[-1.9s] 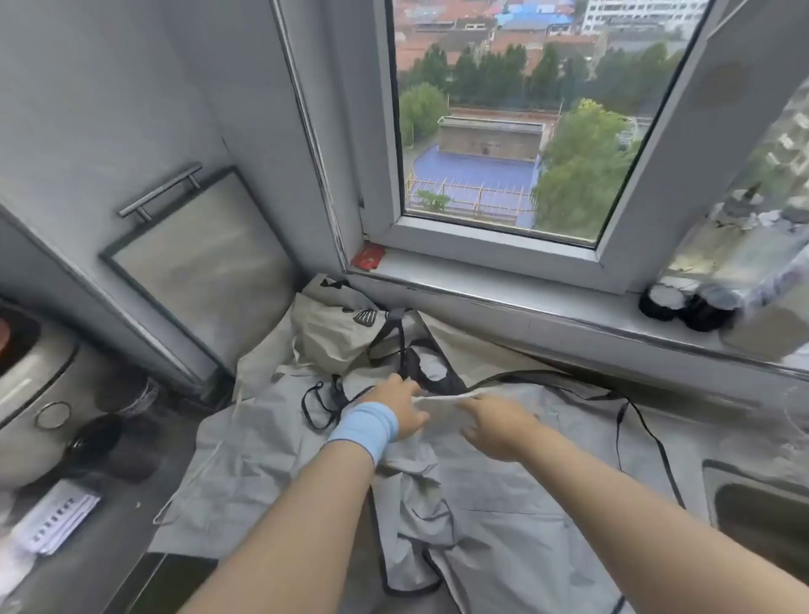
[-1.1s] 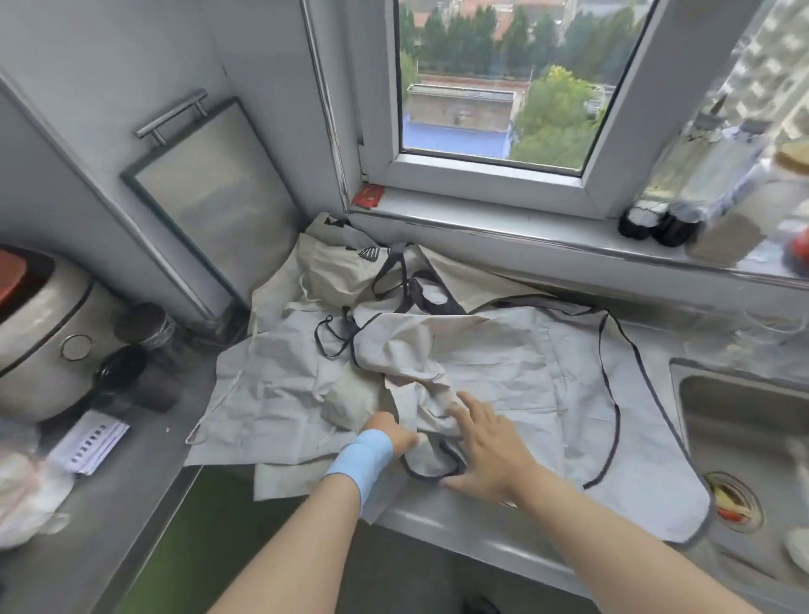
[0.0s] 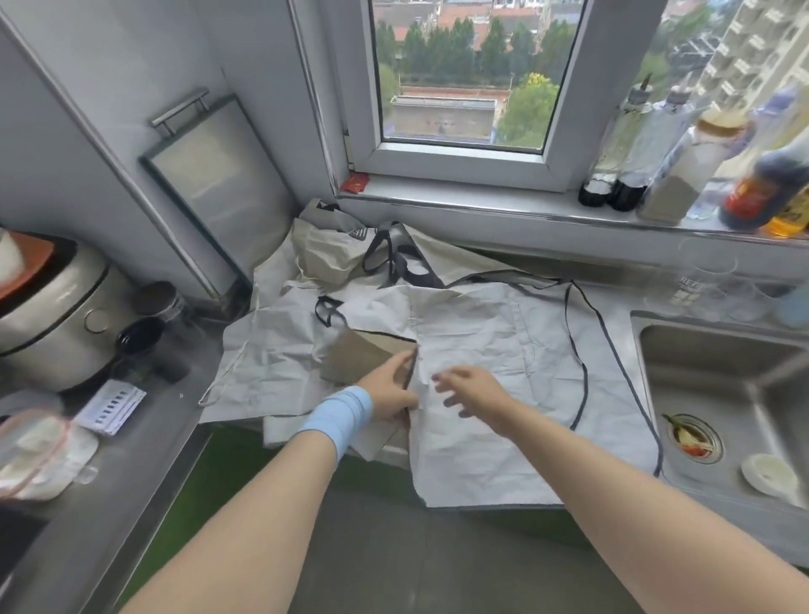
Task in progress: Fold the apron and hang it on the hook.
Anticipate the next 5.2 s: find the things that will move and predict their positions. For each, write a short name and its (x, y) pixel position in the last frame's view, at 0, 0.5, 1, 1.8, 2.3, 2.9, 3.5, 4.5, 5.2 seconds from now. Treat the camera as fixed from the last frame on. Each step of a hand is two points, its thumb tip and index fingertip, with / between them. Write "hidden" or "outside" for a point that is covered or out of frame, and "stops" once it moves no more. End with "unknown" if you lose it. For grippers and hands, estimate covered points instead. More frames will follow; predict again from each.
beige apron with black trim and bear print: (487, 373) (531, 368) (518, 374) (466, 331) (463, 297) (476, 309) (470, 314) (494, 315) (521, 332)
left hand: (414, 399)/(416, 351) (513, 416)/(508, 399) (436, 326)/(438, 321) (384, 252)/(373, 240) (379, 180)/(376, 154) (413, 258)/(407, 260) (399, 258)/(386, 249) (471, 262)/(471, 261) (487, 253)/(489, 258)
right hand: (438, 378)/(431, 385) (560, 395)/(552, 365) (509, 328)/(499, 332) (434, 249)/(428, 255) (446, 201)/(451, 178) (436, 255)/(430, 261) (433, 293)/(424, 288) (471, 238)/(471, 252) (502, 272)/(496, 278)

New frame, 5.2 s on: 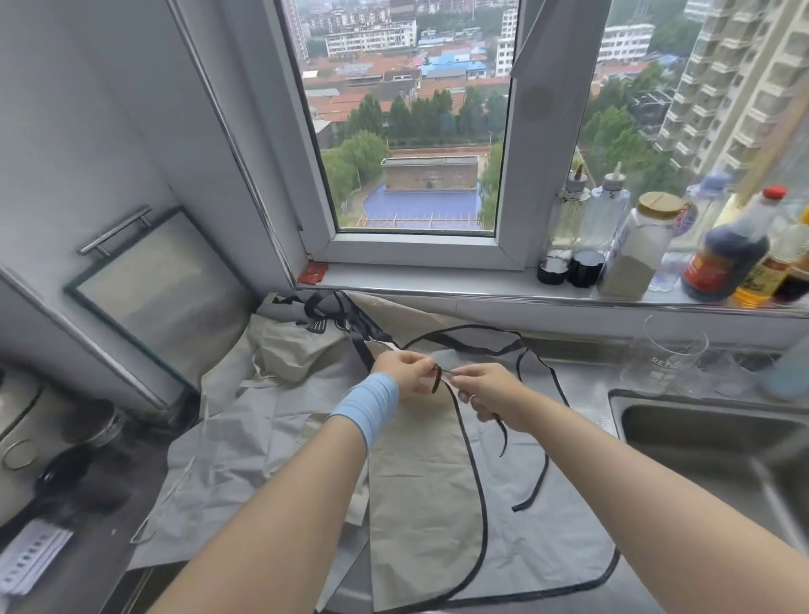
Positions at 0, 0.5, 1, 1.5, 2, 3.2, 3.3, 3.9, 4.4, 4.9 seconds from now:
beige apron with black trim and bear print: (474, 449) (474, 447) (470, 447) (471, 437) (479, 447) (428, 481) (425, 485) (426, 455) (426, 423) (430, 419)
left hand: (431, 361)/(435, 364) (456, 439)/(475, 437) (457, 438)/(463, 442) (461, 457)/(476, 439) (529, 551)/(527, 502) (381, 523)/(376, 523) (377, 544)/(367, 537) (371, 395)/(380, 393) (390, 374)/(382, 379) (368, 384)/(377, 384)
right hand: (450, 380)/(445, 385) (493, 410)/(485, 418) (495, 440)/(493, 440) (539, 449)/(522, 443) (576, 523)/(604, 493) (421, 520)/(417, 502) (432, 527)/(423, 485) (410, 380)/(410, 378) (409, 359)/(408, 359) (441, 352)/(441, 354)

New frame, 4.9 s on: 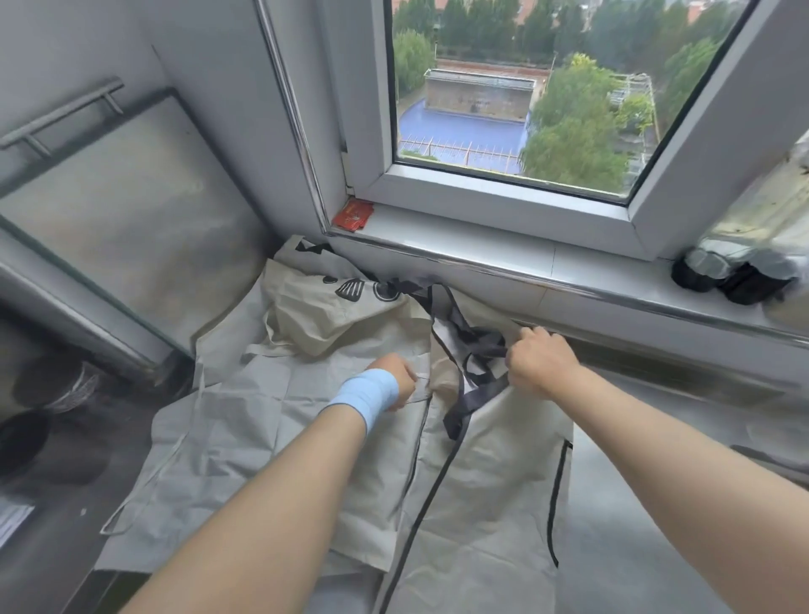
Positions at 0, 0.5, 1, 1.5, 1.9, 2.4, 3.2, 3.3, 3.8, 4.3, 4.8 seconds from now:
beige apron with black trim and bear print: (487, 449) (480, 445) (465, 440) (473, 437) (470, 434) (477, 428) (473, 467) (474, 476) (484, 532) (490, 561) (505, 585)
left hand: (409, 388)/(421, 387) (432, 395)/(429, 398) (388, 406)/(391, 405) (466, 373)/(468, 352) (457, 366)/(465, 366) (501, 322)/(506, 324) (433, 486)/(426, 454) (430, 492)/(428, 459) outside/(482, 612) outside (446, 610)/(438, 594)
right hand: (514, 360)/(509, 358) (441, 348)/(447, 340) (440, 304)/(440, 302) (510, 373)/(486, 367) (526, 385)/(530, 385) (511, 384)/(523, 390) (527, 469)/(540, 449) (541, 493)/(548, 442) outside outside outside

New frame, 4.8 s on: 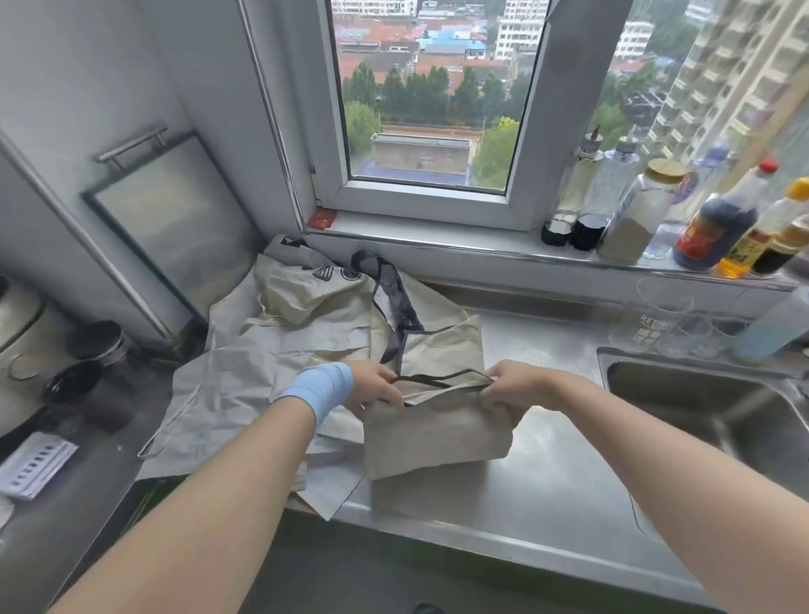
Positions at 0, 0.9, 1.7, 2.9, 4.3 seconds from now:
beige apron with black trim and bear print: (436, 386) (430, 370) (441, 410) (438, 393) (443, 376)
left hand: (402, 403)/(398, 398) (418, 402)/(425, 366) (410, 480)/(418, 479) (415, 318)/(420, 323) (374, 287)/(385, 284)
right hand: (491, 404)/(480, 409) (454, 417)/(441, 391) (460, 468)/(462, 476) (437, 359)/(438, 338) (469, 272)/(472, 279)

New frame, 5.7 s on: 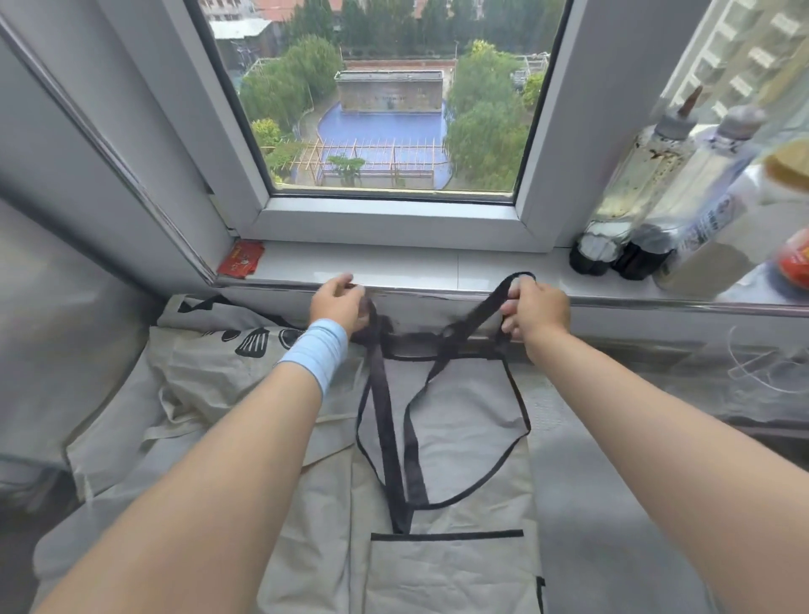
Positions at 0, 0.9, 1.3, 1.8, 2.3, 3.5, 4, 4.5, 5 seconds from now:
beige apron with black trim and bear print: (449, 506) (446, 539) (458, 527) (457, 510) (455, 538) outside outside (474, 532) (464, 532)
left hand: (359, 297)/(359, 281) (426, 448)/(426, 437) (505, 390)/(493, 404) (484, 367)/(483, 369) (448, 485)/(450, 475) outside (385, 566)/(392, 556) (446, 511)/(449, 449) (448, 524)/(442, 475)
right hand: (520, 285)/(509, 295) (508, 428)/(522, 448) (517, 421)/(486, 412) (507, 414)/(512, 432) (489, 534)/(482, 520) outside (521, 568)/(542, 573) (496, 457)/(494, 438) (476, 499)/(463, 470)

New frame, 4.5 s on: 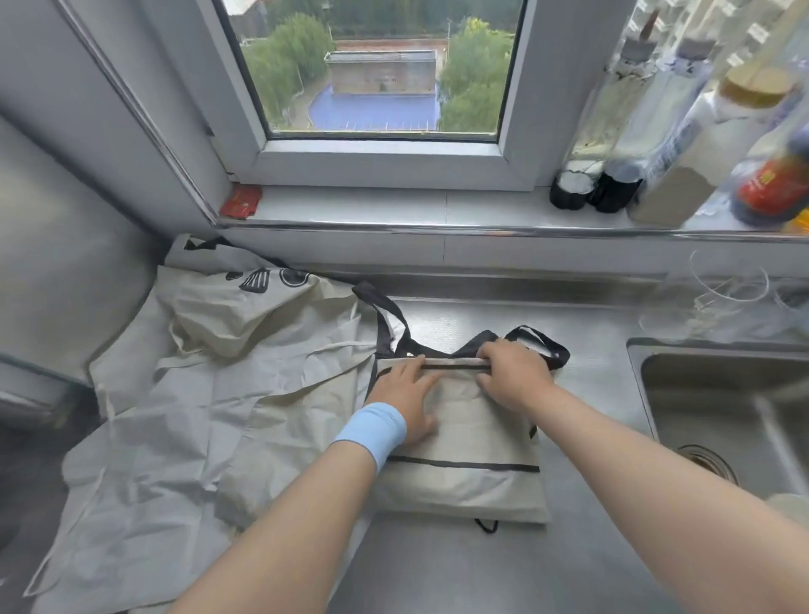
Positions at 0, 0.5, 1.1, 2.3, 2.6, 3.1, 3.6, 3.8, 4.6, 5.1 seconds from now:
beige apron with black trim and bear print: (461, 437) (452, 434) (448, 438) (448, 407) (440, 403) (430, 411) (437, 411) (431, 400) (436, 392) (429, 397)
left hand: (436, 418)/(438, 369) (438, 428)/(433, 390) (414, 493)/(432, 456) (414, 404)/(416, 390) (435, 419)/(427, 389) (384, 416)/(389, 383) (408, 469)/(410, 406) (405, 415)/(402, 407) (417, 406)/(426, 379) (396, 406)/(394, 384)
right hand: (480, 374)/(480, 359) (462, 403)/(451, 383) (458, 508)/(455, 454) (469, 373)/(479, 369) (454, 393)/(444, 374) (462, 405)/(458, 369) (460, 432)/(465, 420) (454, 391)/(462, 392) (451, 393)/(440, 366) (467, 398)/(454, 396)

